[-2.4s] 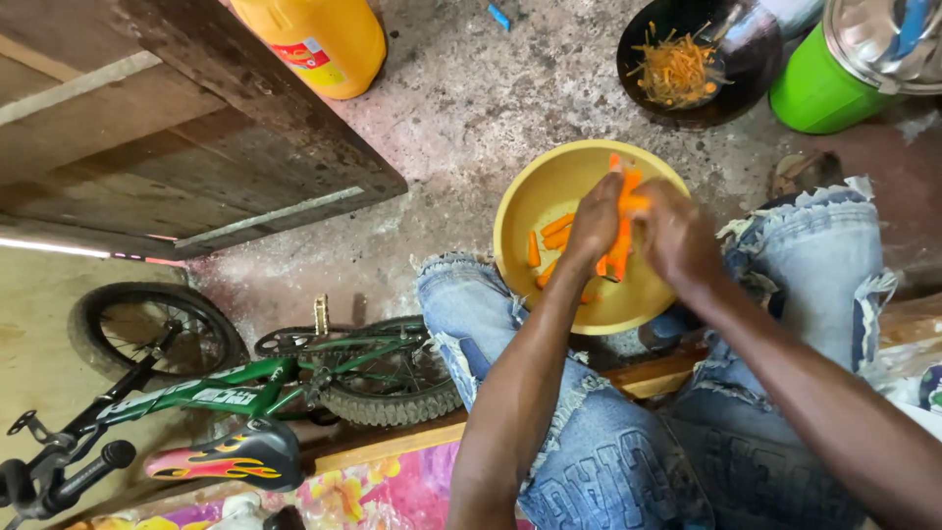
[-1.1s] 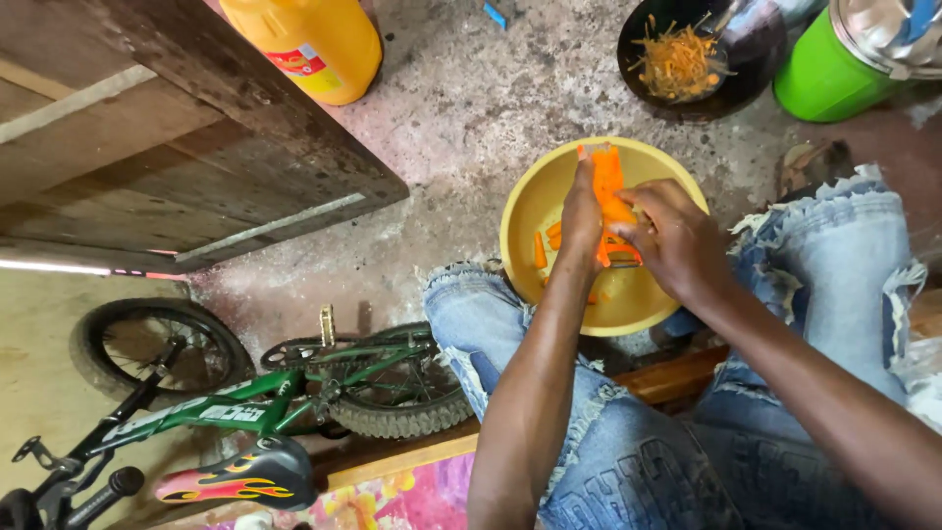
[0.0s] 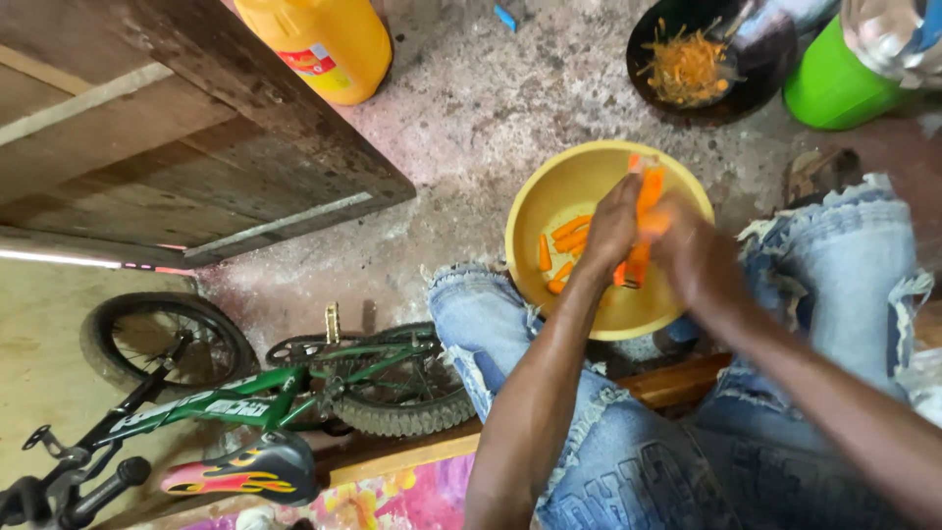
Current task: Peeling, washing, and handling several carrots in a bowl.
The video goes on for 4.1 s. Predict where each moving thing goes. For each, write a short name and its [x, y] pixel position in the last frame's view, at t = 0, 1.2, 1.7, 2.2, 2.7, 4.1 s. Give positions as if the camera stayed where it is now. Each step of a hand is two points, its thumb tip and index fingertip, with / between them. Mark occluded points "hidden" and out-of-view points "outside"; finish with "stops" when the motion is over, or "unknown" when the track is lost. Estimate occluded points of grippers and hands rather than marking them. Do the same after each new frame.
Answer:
peeled carrot piece: [655, 222] [647, 240] [648, 237] [660, 216] [665, 207] [644, 202]
left hand: [638, 176]/[652, 181] [643, 176]/[648, 171] [642, 178]/[652, 178] [643, 184]/[649, 182] [645, 184]/[652, 185] [621, 165]/[633, 166]
right hand: [668, 227]/[660, 207] [663, 227]/[660, 209] [663, 239]/[658, 216] [663, 232]/[662, 213] [663, 236]/[665, 209] [649, 215]/[651, 192]

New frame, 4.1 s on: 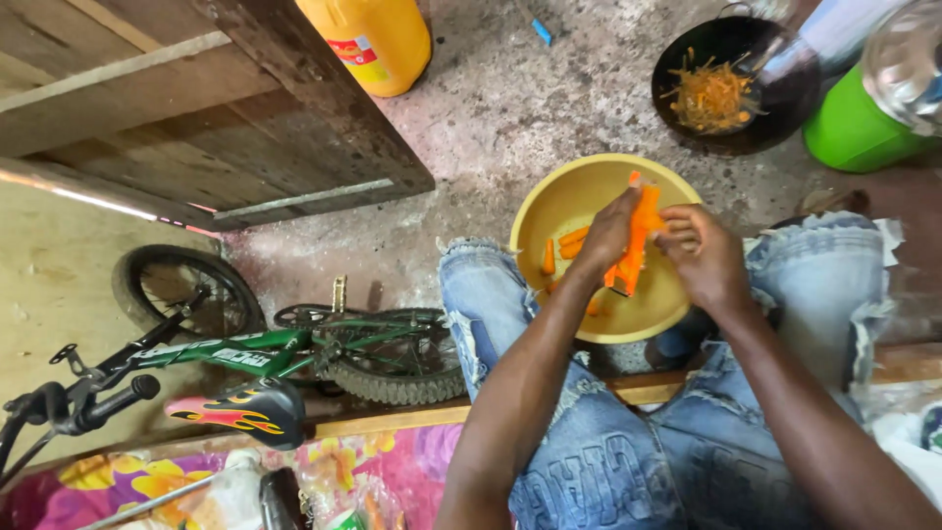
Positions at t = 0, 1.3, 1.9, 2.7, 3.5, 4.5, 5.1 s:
peeled carrot piece: [655, 222] [638, 242] hidden hidden [644, 223] [632, 250] hidden
left hand: [636, 185]/[649, 189] [643, 181]/[651, 181] [633, 182]/[646, 188] [628, 185]/[640, 182] [637, 196]/[653, 208] [633, 186]/[641, 186] [637, 187]/[646, 196]
right hand: [658, 235]/[663, 214] [648, 228]/[650, 217] [655, 231]/[646, 214] [645, 232]/[645, 226] [644, 233]/[651, 223] stops

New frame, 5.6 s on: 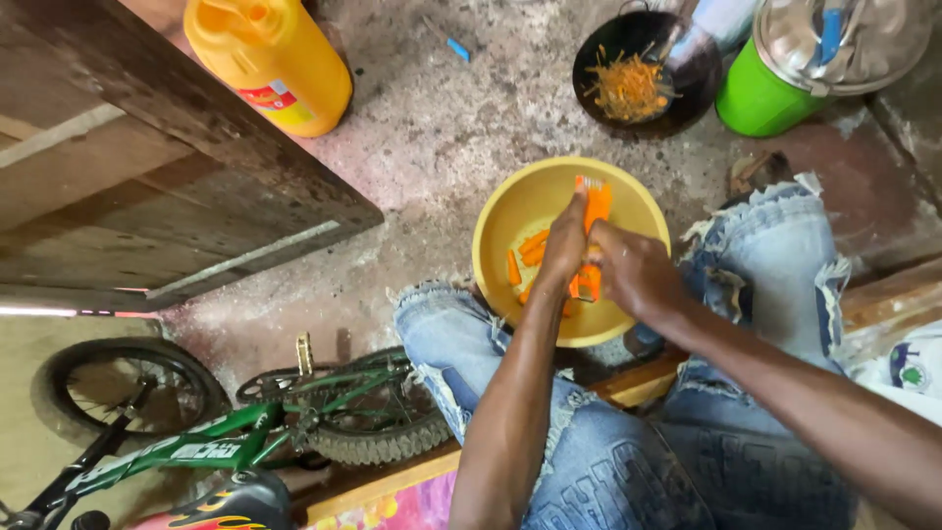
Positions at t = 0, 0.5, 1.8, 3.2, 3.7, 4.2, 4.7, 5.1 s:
orange plastic hand grater: [590, 238] [585, 236] [606, 229] [589, 222] [589, 232] [576, 240] [569, 237] [563, 236]
peeled carrot piece: hidden hidden [616, 218] [586, 242] [589, 245] hidden hidden hidden
left hand: [578, 189]/[587, 188] [580, 188]/[594, 191] [587, 178]/[607, 184] [573, 179]/[590, 183] [581, 181]/[606, 194] [570, 179]/[590, 193] [564, 177]/[577, 184] [558, 177]/[575, 190]
right hand: [610, 239]/[606, 232] [604, 237]/[601, 230] [624, 223]/[622, 204] [600, 233]/[599, 230] [607, 243]/[603, 229] [601, 238]/[601, 228] [608, 214]/[607, 208] [593, 213]/[596, 220]

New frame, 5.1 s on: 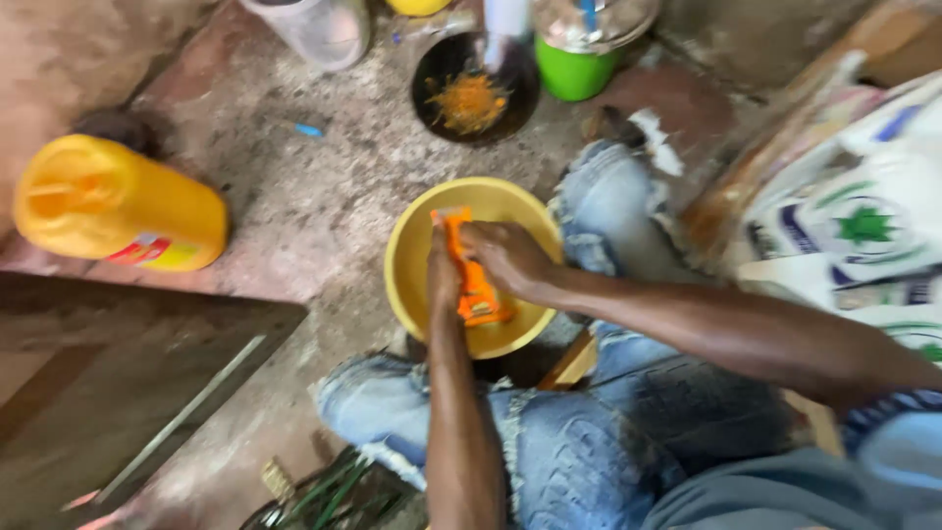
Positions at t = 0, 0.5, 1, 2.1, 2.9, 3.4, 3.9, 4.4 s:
orange plastic hand grater: [467, 268] [482, 260] [481, 253] [485, 255] [485, 257] [470, 249] stops
left hand: [435, 221]/[461, 223] [446, 215]/[476, 217] [449, 215]/[481, 219] [451, 219]/[470, 213] [449, 221]/[475, 218] [422, 223]/[452, 218] [428, 223]/[456, 219] [426, 224]/[459, 222]
right hand: [473, 243]/[477, 247] [488, 253]/[481, 254] [470, 257]/[474, 259] [482, 264]/[474, 269] [486, 255]/[477, 260] [475, 251]/[467, 240] [483, 257]/[478, 246] [486, 262]/[473, 246]

